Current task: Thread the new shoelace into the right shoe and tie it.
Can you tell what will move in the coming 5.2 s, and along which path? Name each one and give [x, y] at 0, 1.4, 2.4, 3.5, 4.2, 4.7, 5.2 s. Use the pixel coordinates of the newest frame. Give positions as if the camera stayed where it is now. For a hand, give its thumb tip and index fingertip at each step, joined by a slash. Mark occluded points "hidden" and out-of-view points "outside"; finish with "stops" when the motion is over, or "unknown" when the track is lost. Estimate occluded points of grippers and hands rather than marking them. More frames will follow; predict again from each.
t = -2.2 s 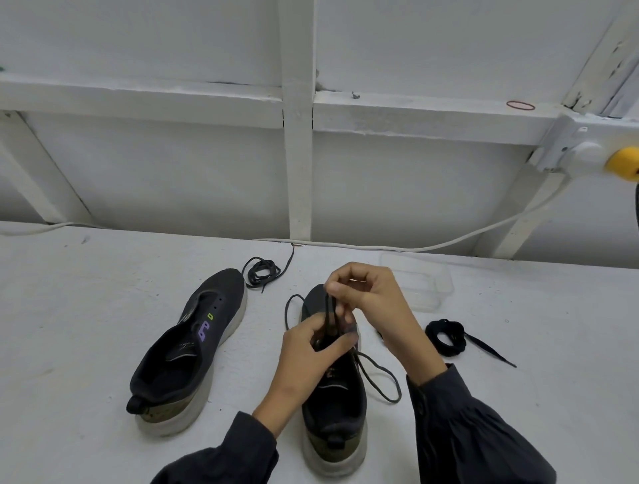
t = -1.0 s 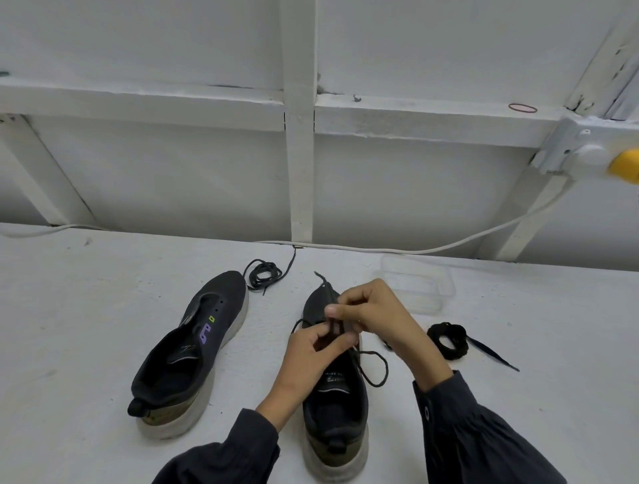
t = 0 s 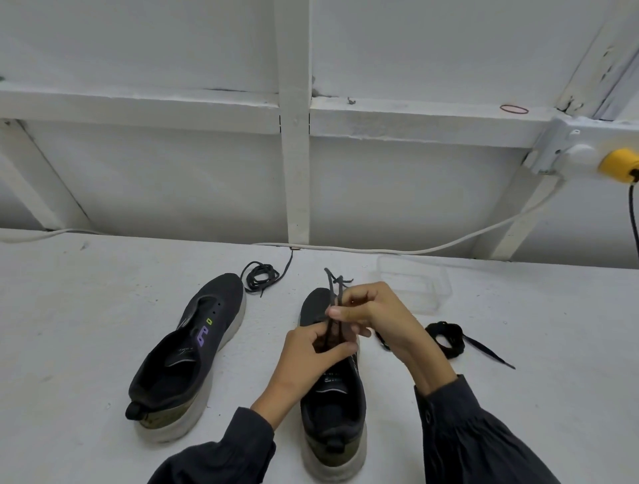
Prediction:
black shoelace: [334, 314] [346, 301] [339, 322] [338, 340] [336, 349] stops
left hand: [355, 342]/[353, 338] [320, 297]/[331, 297] [338, 289]/[342, 278] [314, 319]/[323, 325] [348, 358]/[345, 359] [343, 360]/[345, 360] [344, 367]/[340, 367]
right hand: [327, 313]/[339, 320] [352, 292]/[337, 272] [355, 276]/[343, 265] [358, 319]/[354, 322] [355, 360]/[353, 365] [346, 356]/[354, 368] [338, 362]/[344, 353]

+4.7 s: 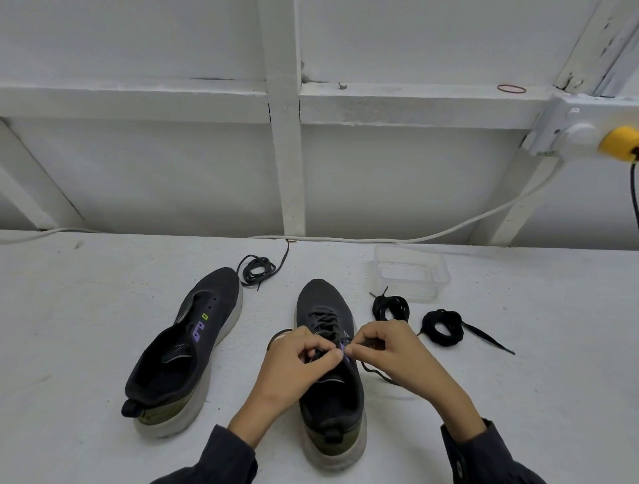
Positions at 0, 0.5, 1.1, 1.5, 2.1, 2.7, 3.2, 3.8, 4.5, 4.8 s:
black shoelace: [333, 341] [330, 339] [326, 337] [322, 338] [319, 345] [321, 337] [320, 338] [316, 340] [319, 334] [316, 331]
left hand: [340, 351]/[342, 351] [341, 358]/[337, 358] [299, 331]/[325, 332] [303, 340]/[312, 329] [303, 355]/[312, 352] [305, 351]/[310, 340] [307, 351]/[307, 338] [314, 366]/[322, 342] [320, 342]/[326, 346] [329, 350]/[334, 345]
right hand: [343, 347]/[351, 358] [335, 353]/[341, 344] [322, 351]/[340, 360] [316, 355]/[314, 345] [316, 353]/[314, 349] [312, 355]/[316, 352] [312, 358]/[312, 352] [316, 353]/[314, 356] [326, 349]/[321, 330] [322, 349]/[316, 345]

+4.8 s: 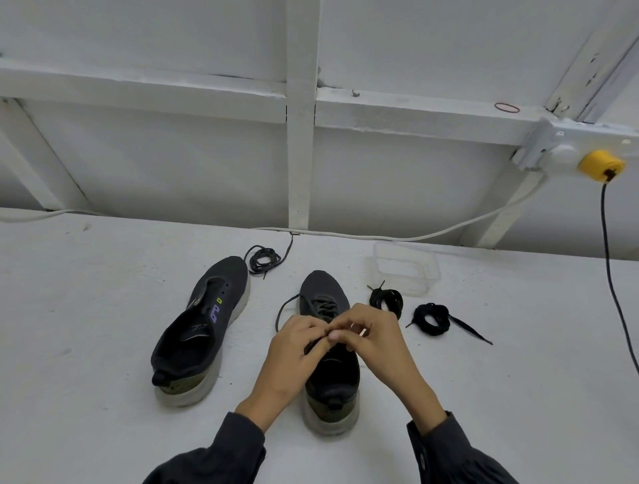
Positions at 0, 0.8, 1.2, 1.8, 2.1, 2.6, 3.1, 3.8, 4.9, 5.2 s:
black shoelace: [324, 317] [336, 310] [333, 268] [335, 286] [338, 285] [338, 250] [332, 286] [325, 285] [327, 321] [326, 319]
left hand: [335, 334]/[340, 330] [355, 335]/[347, 328] [345, 331]/[340, 328] [347, 303]/[353, 306] [352, 318]/[351, 302] [353, 329]/[349, 318] [346, 301]/[353, 302] [351, 339]/[347, 313] [289, 317]/[304, 298] [320, 303]/[319, 303]
right hand: [330, 333]/[325, 329] [335, 293]/[338, 291] [340, 203]/[342, 201] [324, 290]/[327, 295] [324, 288]/[348, 295] [339, 201]/[344, 212] [323, 282]/[339, 299] [318, 255]/[329, 265] [355, 307]/[361, 296] [333, 302]/[336, 307]

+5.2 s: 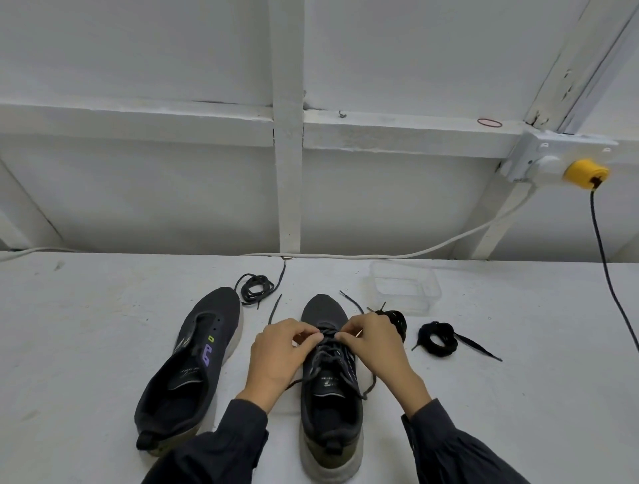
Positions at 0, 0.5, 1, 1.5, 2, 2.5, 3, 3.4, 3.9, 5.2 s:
left hand: [321, 332]/[321, 332] [313, 333]/[311, 338] [326, 340]/[323, 342] [314, 335]/[311, 343] [314, 332]/[310, 336] [324, 346]/[320, 353] [324, 338]/[318, 348] [317, 341]/[315, 342] [326, 350]/[324, 360] [319, 390]/[302, 354]
right hand: [335, 330]/[338, 334] [347, 338]/[350, 340] [331, 340]/[339, 346] [340, 341]/[348, 347] [347, 338]/[352, 337] [339, 343]/[348, 354] [339, 337]/[346, 353] [342, 341]/[352, 346] [339, 355]/[345, 363] [348, 405]/[363, 379]

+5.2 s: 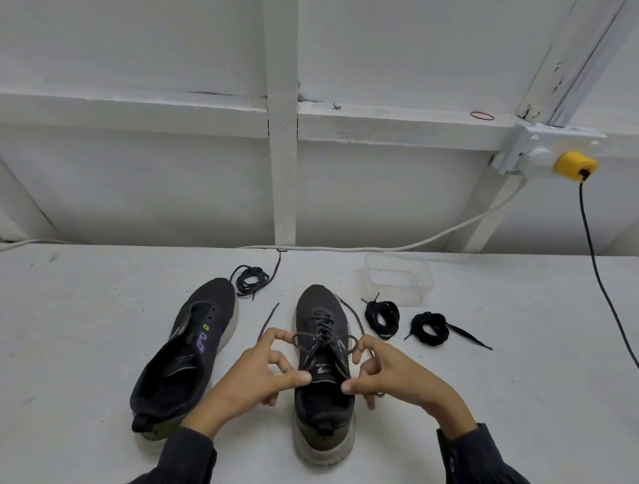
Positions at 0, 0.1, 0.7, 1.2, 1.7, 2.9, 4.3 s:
black shoelace: [324, 341] [324, 341] [330, 297] [327, 272] [327, 258] [332, 259] [330, 306]
left hand: [312, 376]/[296, 342] [307, 358]/[296, 326] [335, 337]/[321, 302] [351, 358]/[338, 327] [348, 361]/[337, 340] [335, 285]/[348, 283] [330, 299]/[337, 288]
right hand: [340, 390]/[356, 365] [346, 368]/[358, 347] [316, 265]/[329, 267] [314, 220]/[327, 227] [316, 192]/[328, 204] [332, 209]/[340, 189] [330, 292]/[330, 295]

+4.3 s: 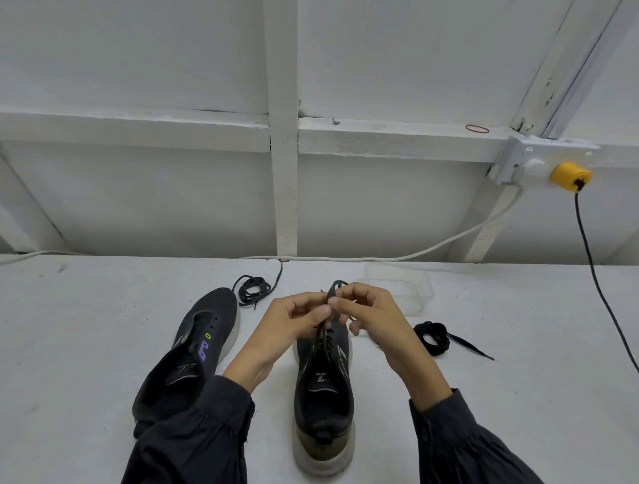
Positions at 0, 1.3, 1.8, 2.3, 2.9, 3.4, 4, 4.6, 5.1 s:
black shoelace: [329, 314] [323, 309] [324, 312] [329, 310] [330, 314] [323, 319] [324, 343] [323, 349] [324, 355]
left hand: [328, 308]/[336, 297] [322, 296]/[324, 304] [323, 291]/[319, 282] [317, 296]/[325, 292] [276, 284]/[302, 284] [293, 303]/[298, 297] [293, 349]/[305, 318] [301, 349]/[306, 354] [293, 350]/[286, 365]
right hand: [328, 301]/[329, 303] [323, 285]/[325, 293] [332, 300]/[333, 312] [335, 290]/[330, 302] [331, 293]/[322, 308] [347, 305]/[345, 316] [338, 354]/[333, 343] [344, 353]/[347, 355] [358, 363]/[368, 374]

